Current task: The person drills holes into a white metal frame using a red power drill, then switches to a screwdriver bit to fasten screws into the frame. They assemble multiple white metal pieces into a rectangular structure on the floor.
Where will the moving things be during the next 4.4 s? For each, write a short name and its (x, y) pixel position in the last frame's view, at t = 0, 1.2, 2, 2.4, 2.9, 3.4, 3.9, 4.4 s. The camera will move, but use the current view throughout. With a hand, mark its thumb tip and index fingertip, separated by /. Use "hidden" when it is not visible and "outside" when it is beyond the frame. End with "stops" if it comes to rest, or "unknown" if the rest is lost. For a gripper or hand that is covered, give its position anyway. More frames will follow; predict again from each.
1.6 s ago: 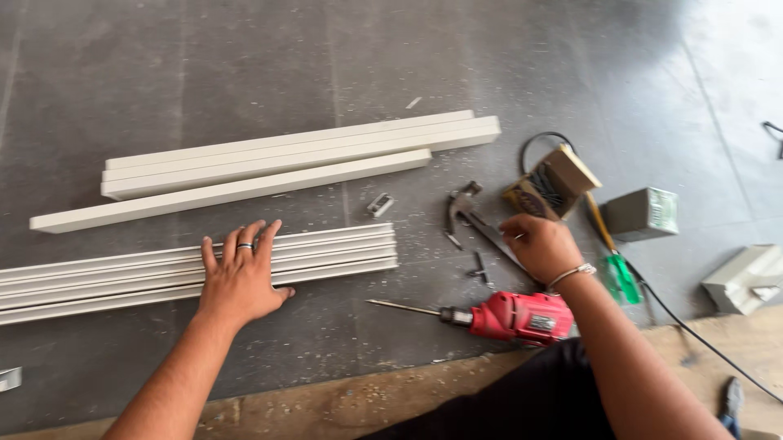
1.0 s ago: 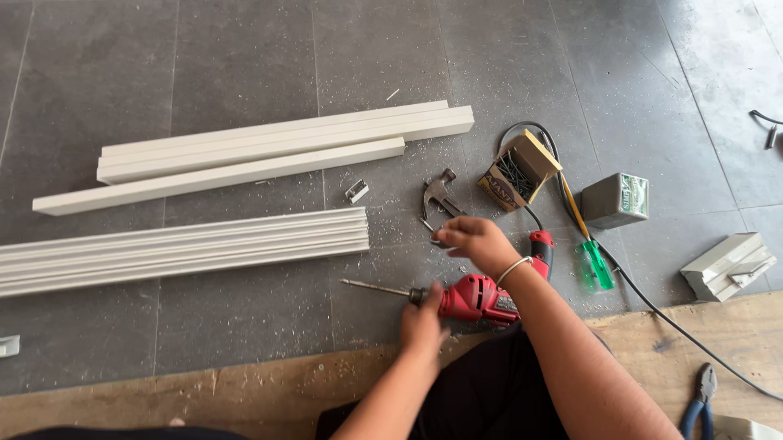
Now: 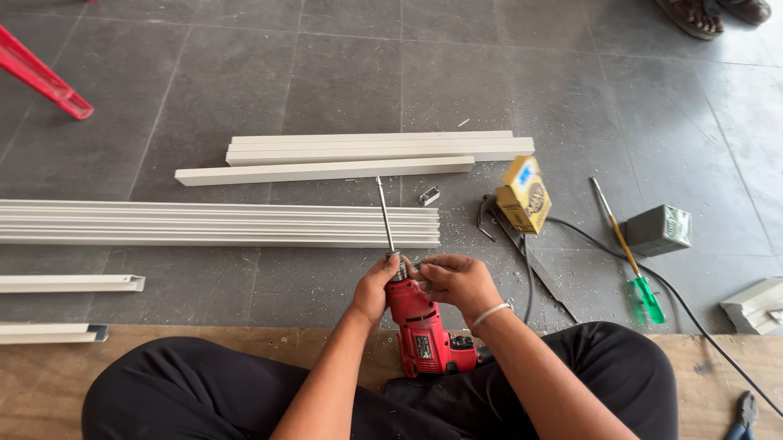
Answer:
red power drill: (421, 328) (439, 339) (431, 354) (423, 333) (444, 339) stops
long screwdriver bit: (385, 214) (387, 233) (382, 238) (387, 231) (389, 236) (393, 234) (390, 231) (388, 224)
black chuck key: (411, 269) hidden hidden hidden hidden (422, 262) (457, 284) hidden
left hand: (390, 254)/(407, 265) (397, 262)/(419, 268) (384, 267)/(418, 266) (396, 268)/(416, 262) (417, 286)/(415, 272) (428, 286)/(416, 275) (418, 277)/(418, 270) (417, 279)/(421, 272)
right hand: (428, 267)/(422, 264) (407, 267)/(422, 271) (398, 257)/(411, 278) (414, 237)/(430, 264) (413, 264)/(415, 262) (424, 265)/(422, 262) (458, 290)/(449, 286) (392, 254)/(390, 257)

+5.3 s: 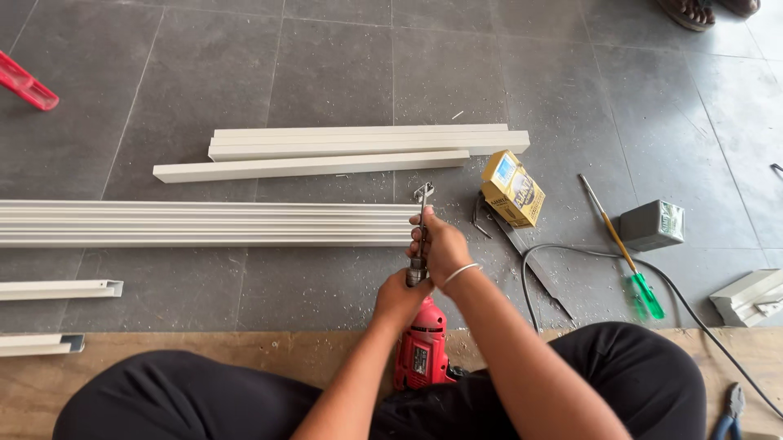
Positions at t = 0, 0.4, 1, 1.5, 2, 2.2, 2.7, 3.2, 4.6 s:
red power drill: (422, 345) (420, 341) (422, 345) (423, 358) (428, 351) (429, 352) (430, 365) (423, 354) (421, 340)
black chuck key: hidden (464, 277) (464, 277) (464, 277) (464, 277) (464, 277) (464, 277) (464, 277) (481, 262)
left hand: (431, 285)/(426, 288) (420, 276)/(430, 279) (434, 288)/(432, 288) (432, 291)/(428, 303) (455, 300)/(442, 307) (456, 300)/(445, 303) (439, 299)/(431, 309) (421, 264)/(435, 265) (422, 276)/(424, 254)
right hand: (432, 207)/(416, 222) (427, 222)/(415, 223) (437, 175)/(432, 210) (430, 181)/(427, 211) (432, 254)/(424, 250) (424, 259)/(433, 250) (428, 258)/(432, 250) (451, 241)/(461, 233) (468, 268)/(490, 262)

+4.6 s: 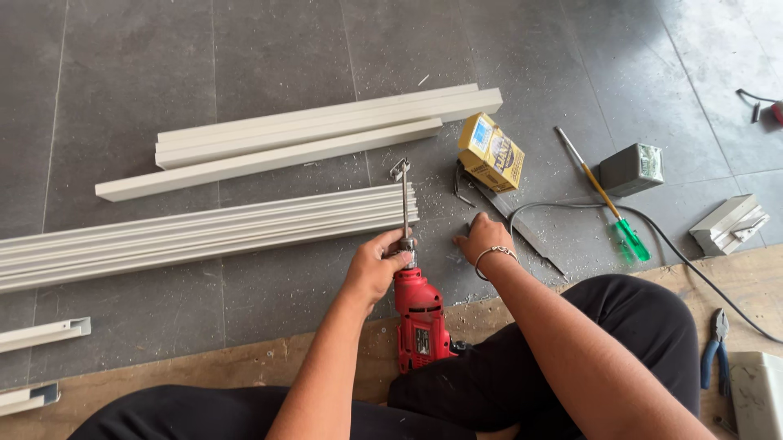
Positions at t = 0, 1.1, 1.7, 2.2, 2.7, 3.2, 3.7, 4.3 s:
long screwdriver bit: (405, 203) (402, 204) (407, 205) (410, 204) (408, 204) (404, 207) (496, 115) (455, 240)
black chuck key: (467, 230) (417, 251) (419, 248) (422, 250) (432, 229) hidden hidden hidden
left hand: (411, 254)/(410, 231) (409, 260)/(402, 233) (417, 262)/(404, 235) (421, 262)/(409, 239) (420, 248)/(418, 238) (415, 255)/(418, 255) (420, 257)/(406, 257) (415, 260)/(401, 257)
right hand: (456, 238)/(476, 228) (420, 243)/(419, 249) (423, 227)/(435, 257) (432, 235)/(436, 256) (449, 228)/(435, 214) (412, 220)/(408, 222) (484, 158)/(477, 161) (456, 209)/(464, 199)

